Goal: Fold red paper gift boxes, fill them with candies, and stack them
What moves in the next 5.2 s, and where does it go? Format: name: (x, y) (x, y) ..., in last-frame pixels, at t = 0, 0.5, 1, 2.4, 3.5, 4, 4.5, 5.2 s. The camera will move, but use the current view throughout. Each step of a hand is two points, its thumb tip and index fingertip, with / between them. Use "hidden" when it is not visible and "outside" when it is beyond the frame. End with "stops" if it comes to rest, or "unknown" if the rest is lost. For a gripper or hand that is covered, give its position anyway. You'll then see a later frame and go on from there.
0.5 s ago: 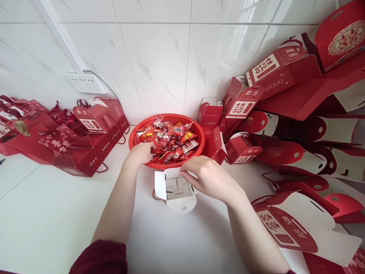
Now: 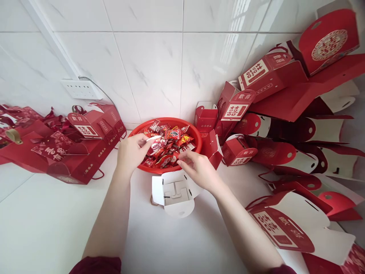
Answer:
dark red candy packet: hidden hidden (168, 156) (171, 161) (175, 182) (174, 192) (181, 198) (181, 198)
left hand: (153, 142)/(151, 144) (167, 153)/(166, 152) (150, 149)/(149, 148) (172, 172)/(171, 181) (170, 174)/(171, 178) (169, 180)/(168, 177) (167, 169)/(169, 173) (171, 148)/(176, 146)
right hand: (179, 163)/(178, 160) (184, 155)/(182, 147) (185, 156)/(181, 156) (182, 154)/(174, 154) (178, 179)/(174, 175) (182, 189)/(177, 193) (182, 175)/(177, 180) (220, 156)/(216, 161)

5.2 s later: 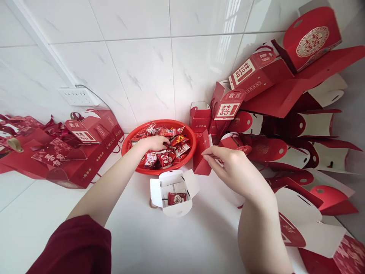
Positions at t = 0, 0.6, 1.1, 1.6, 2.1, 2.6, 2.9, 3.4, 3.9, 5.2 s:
orange-red candy packet: hidden hidden hidden hidden hidden hidden hidden (154, 146) (174, 159) (173, 164)
left hand: (166, 149)/(172, 148) (158, 137)/(163, 128) (159, 134)/(157, 133) (155, 121)/(154, 123) (150, 139)/(150, 136) (149, 141)/(144, 139) (152, 143)/(147, 142) (155, 150)/(153, 144) (172, 159)/(168, 159) (167, 164)/(169, 169)
right hand: (208, 156)/(205, 161) (206, 157)/(204, 163) (206, 156)/(205, 163) (201, 158)/(204, 165) (200, 159)/(204, 167) (192, 161)/(195, 168) (188, 164)/(189, 171) (176, 156)/(175, 148) (171, 167)/(168, 162) (175, 168)/(172, 158)

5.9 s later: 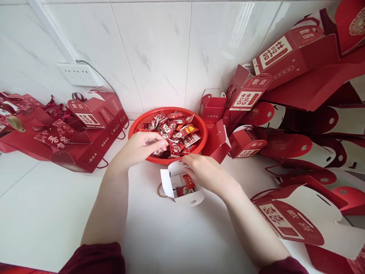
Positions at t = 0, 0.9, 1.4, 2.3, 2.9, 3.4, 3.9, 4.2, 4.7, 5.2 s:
red and white candy packet: hidden hidden (157, 112) (188, 149) (189, 147) (187, 148) (186, 159) (188, 167) (181, 183) (183, 188)
left hand: (168, 143)/(169, 146) (158, 129)/(152, 126) (158, 117)/(156, 119) (186, 146)/(181, 153) (186, 143)/(183, 144) (186, 145)/(189, 139) (188, 154)/(192, 142) (176, 153)/(178, 151) (176, 167)/(174, 174) (164, 171)/(172, 170)
right hand: (188, 168)/(186, 168) (200, 156)/(203, 161) (194, 156)/(193, 159) (192, 146)/(190, 155) (192, 144)/(193, 144) (196, 141)/(194, 140) (190, 152)/(185, 142) (196, 163)/(187, 166) (196, 185)/(188, 189) (234, 190)/(222, 185)

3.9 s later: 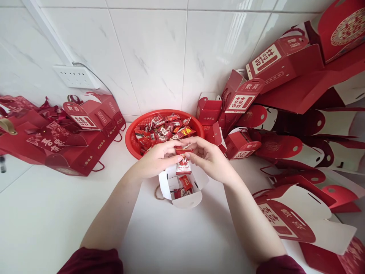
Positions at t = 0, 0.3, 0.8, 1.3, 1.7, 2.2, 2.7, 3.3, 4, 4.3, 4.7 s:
small red gift box with gold rope handle: (182, 185) (182, 185) (181, 189) (184, 188) (187, 187) (188, 191) (189, 191) (188, 193) (181, 190) (176, 192) (172, 192)
red and white candy packet: (183, 161) (186, 169) (179, 185) (180, 190) (180, 190) hidden hidden hidden hidden hidden hidden
left hand: (185, 156)/(189, 144) (173, 155)/(175, 154) (174, 170)/(171, 176) (161, 173)/(169, 173) (172, 197)/(177, 182) (182, 184)/(183, 173) (181, 188)/(187, 180) (186, 203)/(191, 185) (179, 204)/(183, 201) (183, 203)/(178, 176) (177, 203)/(176, 181)
right hand: (187, 154)/(182, 144) (194, 165)/(184, 168) (193, 187)/(185, 191) (230, 191)/(218, 186) (210, 199)/(205, 174) (204, 194)/(198, 188) (204, 199)/(195, 193) (201, 207)/(194, 198) (197, 213)/(190, 204) (193, 225)/(183, 220) (200, 217)/(191, 213)

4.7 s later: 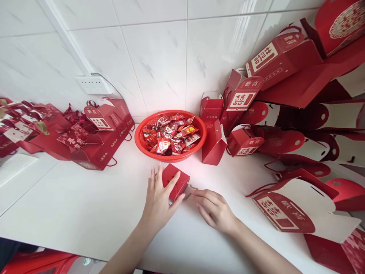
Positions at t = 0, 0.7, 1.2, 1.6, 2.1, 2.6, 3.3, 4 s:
small red gift box with gold rope handle: (175, 182) (146, 174) (90, 126) (99, 126) (102, 129) stops
left hand: (180, 192)/(178, 172) (132, 163)/(141, 163) (81, 120)/(72, 112) (94, 121)/(88, 114) (99, 127)/(90, 120) (99, 131)/(79, 121) (97, 132)/(84, 125) (98, 131)/(83, 122)

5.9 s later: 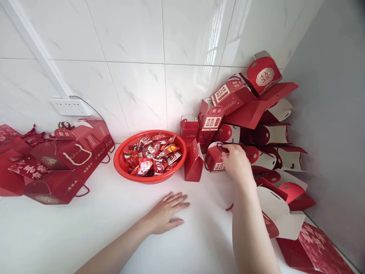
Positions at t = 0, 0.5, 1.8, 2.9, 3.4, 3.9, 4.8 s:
tall red double-happiness gift box: (232, 94) hidden (238, 136) (281, 185) (225, 194) (249, 161) (231, 169)
small red double-happiness gift box with red cord: (217, 158) (217, 162) (217, 162) (210, 185) (167, 188) (149, 201) (169, 204)
large red double-happiness gift box with open white flaps: (274, 215) (274, 215) (248, 210) hidden hidden (237, 196) (237, 196)

